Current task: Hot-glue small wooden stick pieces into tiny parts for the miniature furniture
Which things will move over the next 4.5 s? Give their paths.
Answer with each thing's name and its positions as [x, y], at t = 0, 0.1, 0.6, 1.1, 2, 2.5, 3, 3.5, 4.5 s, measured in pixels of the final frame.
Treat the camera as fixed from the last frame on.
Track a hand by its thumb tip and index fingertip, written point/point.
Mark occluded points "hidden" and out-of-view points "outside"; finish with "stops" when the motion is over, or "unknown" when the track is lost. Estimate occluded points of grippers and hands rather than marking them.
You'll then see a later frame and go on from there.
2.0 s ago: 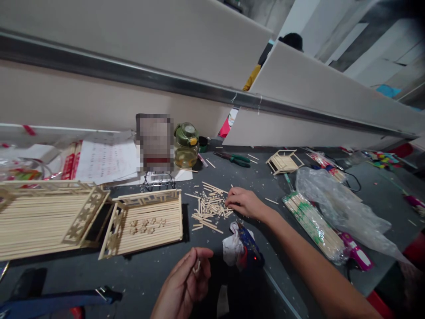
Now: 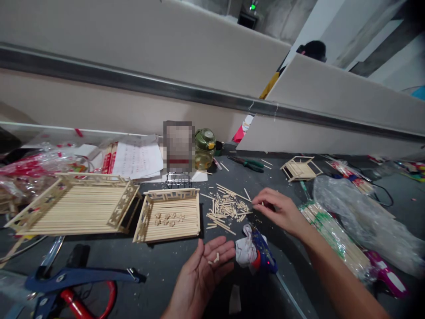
left hand: [205, 237]/[225, 238] [204, 237]/[225, 237] [218, 249]/[225, 238] [219, 252]/[225, 249] [221, 251]/[226, 253] stops
right hand: [256, 206]/[252, 207] [255, 224]/[250, 224] [254, 249]/[242, 240] [236, 210]/[233, 210] [228, 207]/[222, 211] [229, 208]/[219, 214] [232, 204]/[228, 206] [226, 206]/[224, 208] [229, 201]/[226, 203]

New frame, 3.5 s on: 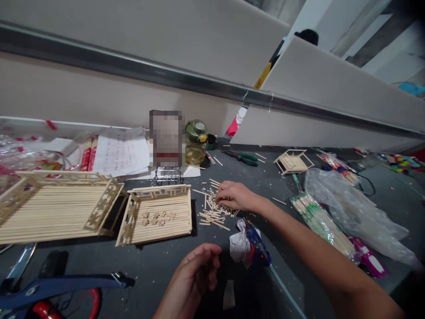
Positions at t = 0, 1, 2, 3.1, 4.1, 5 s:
bunch of tiny wooden stick pieces: hidden hidden [205, 257] [204, 258] [204, 260] [225, 209]
left hand: [213, 249]/[219, 251] [212, 250]/[219, 252] [206, 244]/[216, 244] [202, 242]/[216, 238] [205, 245]/[216, 240] [220, 196]/[229, 195]
right hand: [219, 203]/[218, 204] [222, 197]/[219, 200] [216, 205]/[217, 207] [228, 203]/[225, 207] [230, 193]/[231, 199] [236, 199]/[227, 200]

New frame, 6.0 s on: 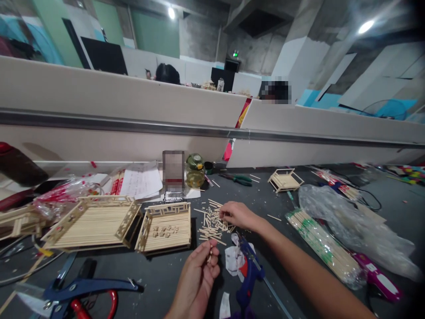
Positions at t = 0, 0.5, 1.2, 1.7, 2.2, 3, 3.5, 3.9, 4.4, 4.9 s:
bunch of tiny wooden stick pieces: [210, 258] [202, 259] [200, 256] [203, 254] [204, 258] hidden hidden [207, 258] stops
left hand: [211, 246]/[214, 242] [207, 250]/[204, 246] [198, 242]/[208, 243] [198, 243]/[210, 237] [205, 249]/[213, 250] [205, 247]/[211, 254] [208, 252]/[214, 246] [208, 252]/[214, 245] [205, 250]/[215, 243] [203, 248]/[214, 243]
right hand: [225, 216]/[221, 218] [215, 203]/[214, 204] [211, 212]/[211, 214] [214, 211]/[214, 213] [213, 229]/[212, 232] [229, 219]/[227, 221] [222, 219]/[225, 221] [224, 217]/[226, 220] [224, 211]/[225, 214] [224, 209]/[223, 211]

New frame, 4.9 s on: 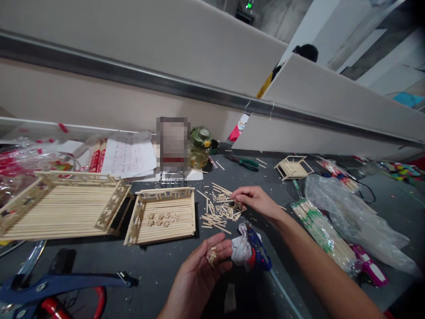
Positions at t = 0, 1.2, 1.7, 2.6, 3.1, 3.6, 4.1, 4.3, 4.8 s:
bunch of tiny wooden stick pieces: [212, 256] [213, 251] [211, 253] outside outside outside outside outside outside
left hand: [210, 241]/[223, 236] [221, 255]/[220, 233] [204, 239]/[218, 228] [85, 315]/[158, 261] outside/[164, 272] outside/[171, 278] outside/[176, 285] outside/[177, 288] outside/[177, 274]
right hand: [235, 197]/[232, 199] [254, 207]/[251, 209] [252, 215]/[244, 211] outside outside outside outside outside outside

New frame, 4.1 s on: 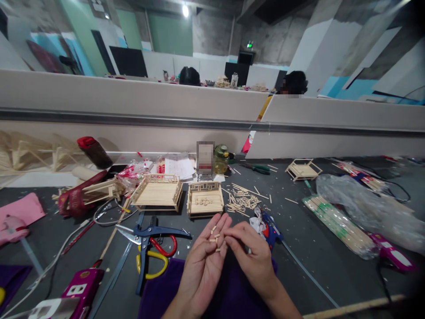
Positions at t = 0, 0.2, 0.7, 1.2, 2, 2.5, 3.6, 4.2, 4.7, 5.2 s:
bunch of tiny wooden stick pieces: [215, 237] [215, 238] [213, 241] [209, 241] [204, 234] [183, 241] [212, 232] stops
left hand: [219, 245]/[218, 214] [221, 246]/[219, 215] [210, 236]/[217, 218] [203, 231]/[212, 222] [198, 227]/[203, 217] [182, 238]/[182, 224] [204, 223]/[212, 216] [203, 220]/[213, 216] [201, 218]/[213, 214] [199, 223]/[197, 217]
right hand: [229, 239]/[221, 235] [228, 236]/[217, 231] [222, 236]/[215, 236] [216, 237]/[208, 233] [222, 229]/[216, 221] [220, 233]/[212, 227] [216, 231]/[209, 228] [223, 229]/[216, 226] [221, 224]/[216, 219] [223, 222]/[219, 215]

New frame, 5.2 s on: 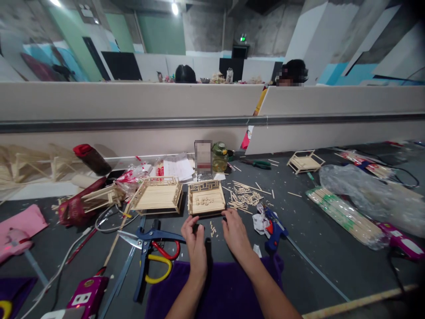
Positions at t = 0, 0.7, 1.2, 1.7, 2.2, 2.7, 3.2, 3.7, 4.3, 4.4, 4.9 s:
left hand: [200, 224]/[198, 218] [204, 227]/[198, 215] [206, 240]/[210, 242] [206, 232]/[210, 235] [220, 223]/[229, 220] [209, 224]/[211, 233] [156, 277]/[162, 294] [192, 258]/[186, 243] [214, 234]/[218, 225] [214, 234]/[218, 226] [214, 229]/[210, 219]
right hand: [226, 221]/[221, 214] [221, 221]/[214, 219] [217, 226]/[211, 229] [224, 229]/[217, 228] [235, 213]/[223, 218] [249, 243]/[243, 235] [226, 231]/[223, 231] [230, 218]/[223, 213] [226, 219]/[221, 222] [223, 221]/[217, 221] [217, 226]/[209, 220]

